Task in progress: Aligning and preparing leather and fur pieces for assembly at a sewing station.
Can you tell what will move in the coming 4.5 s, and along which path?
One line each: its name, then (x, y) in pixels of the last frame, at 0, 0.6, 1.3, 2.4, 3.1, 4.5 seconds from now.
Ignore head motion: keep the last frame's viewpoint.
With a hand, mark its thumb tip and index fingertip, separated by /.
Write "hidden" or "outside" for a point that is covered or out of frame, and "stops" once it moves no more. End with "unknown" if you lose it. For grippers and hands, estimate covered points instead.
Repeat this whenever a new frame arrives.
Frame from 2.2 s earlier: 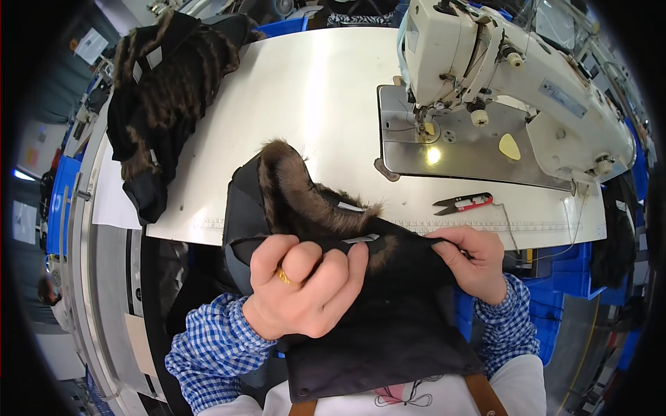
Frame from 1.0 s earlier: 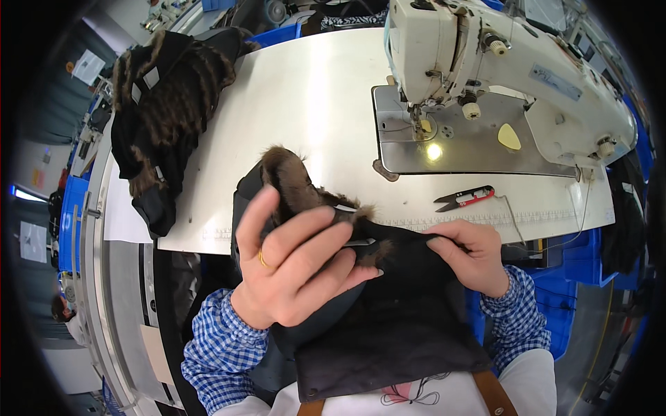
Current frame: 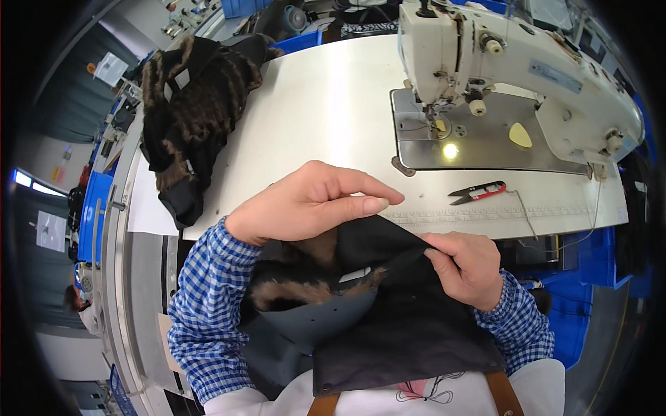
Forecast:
black fur-trimmed fabric piece: (349, 265) (331, 266) (342, 260) (302, 257) (293, 269) (289, 279)
left hand: (380, 207)/(398, 202) (365, 147)/(381, 187) (339, 228)/(352, 196) (268, 218)/(276, 201) (267, 228)/(276, 209) (230, 281)/(230, 263)
right hand: (426, 252)/(424, 239) (424, 249)/(419, 233) (364, 228)/(380, 212) (365, 250)/(340, 202) (350, 297)/(325, 235) (339, 260)/(320, 230)

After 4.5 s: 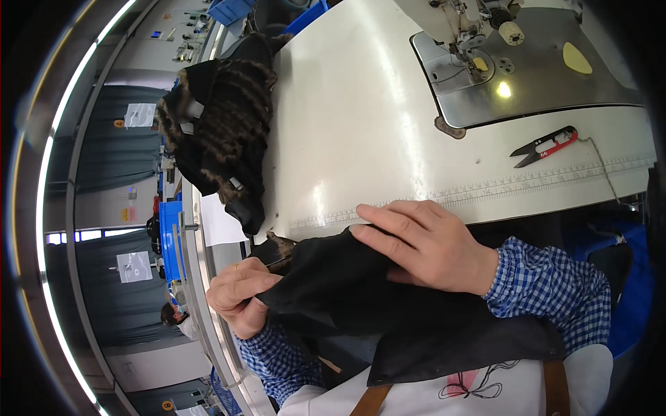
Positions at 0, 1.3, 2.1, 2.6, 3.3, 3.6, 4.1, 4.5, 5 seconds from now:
black fur-trimmed fabric piece: (338, 283) (349, 290) (343, 287) (350, 287) (356, 274) (355, 271) (356, 273) (357, 274) (359, 267)
left hand: (280, 294)/(277, 278) (305, 286)/(307, 266) (298, 275)/(302, 252) (298, 271)/(300, 248) (286, 248)/(282, 231) (287, 230)/(287, 215) (292, 232)/(293, 218) stops
right hand: (396, 250)/(363, 227) (402, 240)/(381, 223) (404, 290)/(407, 262) (426, 293)/(435, 281) (436, 264)/(446, 252) (440, 254)/(446, 243) (438, 244)/(427, 222) (429, 240)/(421, 228) (443, 252)/(426, 241)

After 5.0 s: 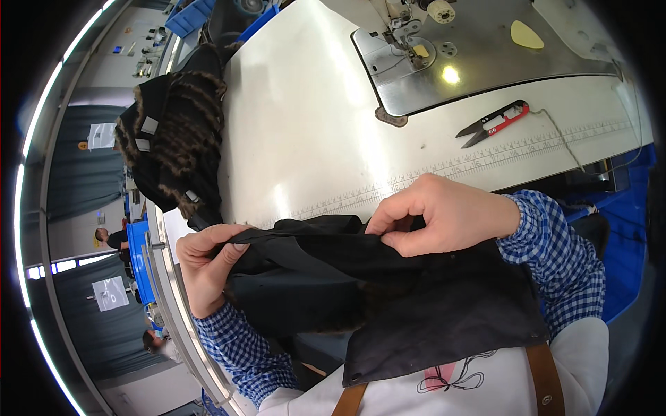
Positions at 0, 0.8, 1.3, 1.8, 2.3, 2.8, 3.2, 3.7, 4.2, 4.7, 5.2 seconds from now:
black fur-trimmed fabric piece: (312, 270) (317, 270) (318, 264) (318, 248) (308, 260) (312, 255) (309, 264) (304, 257) (303, 254) (289, 267) (316, 256)
left hand: (248, 243)/(247, 229) (304, 278)/(271, 222) (283, 251)/(270, 228) (271, 220)/(265, 194) (275, 218)/(275, 191) (286, 233)/(284, 171) (278, 254)/(273, 166) (265, 238)/(265, 181) (260, 212)/(264, 175) (260, 194)/(271, 171) (279, 230)/(284, 180)
right hand: (395, 246)/(378, 237) (367, 205)/(344, 190) (375, 184)/(356, 171) (345, 153)/(339, 148) (323, 156)/(312, 158) (381, 209)/(355, 196) (374, 206)/(350, 195) (370, 204)/(355, 191) (381, 226)/(349, 216) (390, 349)/(367, 312) (339, 168)/(339, 187)

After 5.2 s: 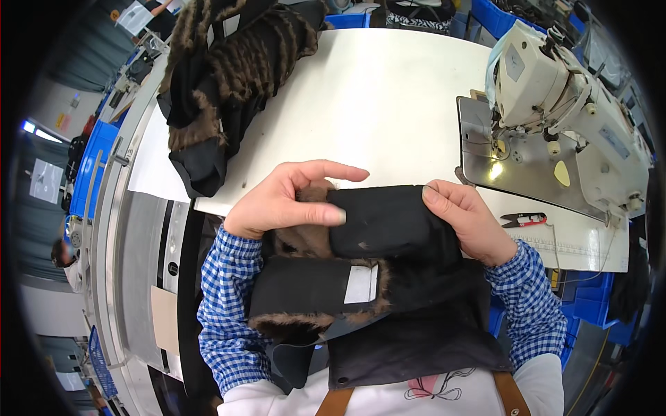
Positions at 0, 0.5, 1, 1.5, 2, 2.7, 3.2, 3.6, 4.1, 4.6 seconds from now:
black fur-trimmed fabric piece: (359, 260) (362, 255) (362, 254) (381, 256) (364, 256) (382, 282) (383, 281) (340, 297) (375, 285) (398, 268)
left hand: (338, 218)/(357, 173) (328, 243)/(354, 175) (314, 201)/(326, 145) (366, 300)/(371, 273) (348, 293)/(363, 259) (358, 311)/(381, 301) (362, 276)/(377, 264) (374, 290)/(384, 276) (363, 278)/(383, 250) (384, 281)/(390, 246)
right hand: (426, 193)/(409, 207) (432, 190)/(426, 196) (427, 186)/(421, 190) (441, 190)/(438, 177) (435, 292)/(434, 286) (454, 311)/(451, 309) (455, 305)/(461, 293) (357, 248)/(349, 231) (437, 218)/(428, 255) (449, 235)/(469, 216)

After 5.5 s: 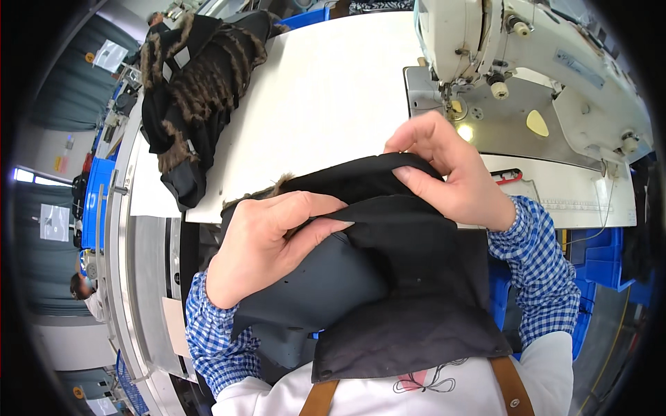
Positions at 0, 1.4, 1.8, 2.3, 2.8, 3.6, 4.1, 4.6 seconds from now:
black fur-trimmed fabric piece: (349, 244) (350, 232) (351, 234) (346, 238) (329, 244) (331, 242) (336, 230) (330, 236)
left hand: (344, 228)/(337, 209) (330, 205)/(318, 191) (335, 211)/(319, 201) (338, 211)/(321, 206) (336, 225)/(313, 208) (322, 248)/(323, 240) (310, 214)/(315, 187) (326, 235)/(323, 193)
right hand: (408, 168)/(397, 152) (401, 206)/(407, 196) (406, 212)/(413, 202) (401, 220)/(381, 193) (408, 224)/(407, 212) (416, 197)/(415, 188) (386, 137)/(398, 141) (384, 213)/(362, 176)

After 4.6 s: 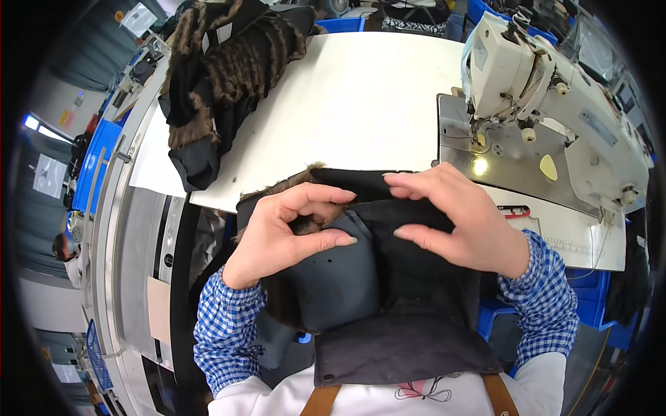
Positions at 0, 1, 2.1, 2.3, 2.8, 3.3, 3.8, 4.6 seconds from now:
black fur-trimmed fabric piece: (354, 244) (360, 247) (366, 241) (366, 240) (361, 241) (361, 255) (355, 265) (412, 290)
left hand: (347, 243)/(351, 200) (350, 233)/(344, 217) (356, 222)/(367, 200) (358, 229)/(362, 207) (358, 230)/(360, 209) (370, 238)/(366, 223) (371, 247)/(370, 232) (332, 247)/(328, 231)
right hand: (411, 229)/(400, 190) (436, 236)/(427, 222) (432, 208)/(431, 205) (431, 206)/(433, 202) (432, 213)/(437, 199) (402, 226)/(399, 213) (399, 245)/(400, 239) (355, 257)/(353, 240)

